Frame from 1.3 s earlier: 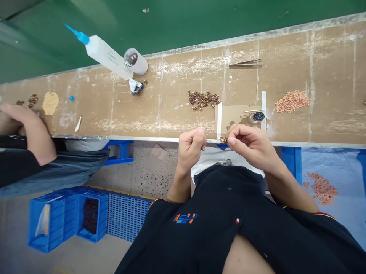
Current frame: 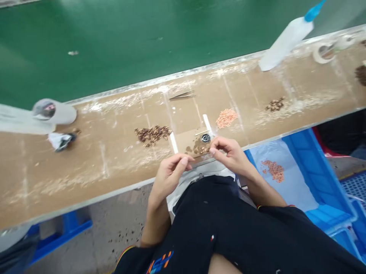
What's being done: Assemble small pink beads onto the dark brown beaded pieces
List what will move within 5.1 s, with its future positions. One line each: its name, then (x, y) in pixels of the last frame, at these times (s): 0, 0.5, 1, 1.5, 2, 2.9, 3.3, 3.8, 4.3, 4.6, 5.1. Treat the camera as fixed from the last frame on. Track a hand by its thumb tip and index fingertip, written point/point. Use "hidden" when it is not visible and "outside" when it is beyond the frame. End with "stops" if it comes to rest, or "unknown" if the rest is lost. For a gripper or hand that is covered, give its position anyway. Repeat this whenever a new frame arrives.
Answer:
dark brown beaded piece: (205, 151) (277, 110) hidden hidden hidden hidden hidden hidden hidden hidden hidden
dark brown beaded piece: hidden hidden hidden (150, 146) (163, 156) (180, 146) (179, 149) (179, 151) stops
left hand: (190, 156)/(192, 165) (144, 150)/(144, 149) (147, 148)/(151, 145) (147, 150)/(150, 150) (161, 159)/(166, 158) (178, 147)/(180, 140) (179, 151)/(179, 143) (180, 154)/(180, 145) stops
right hand: (206, 149)/(214, 154) (272, 114)/(276, 117) (279, 113)/(277, 121) (240, 130)/(243, 129) (232, 128)/(234, 129) (232, 128)/(233, 128) (233, 125)/(234, 127) (240, 127)/(239, 128) stops

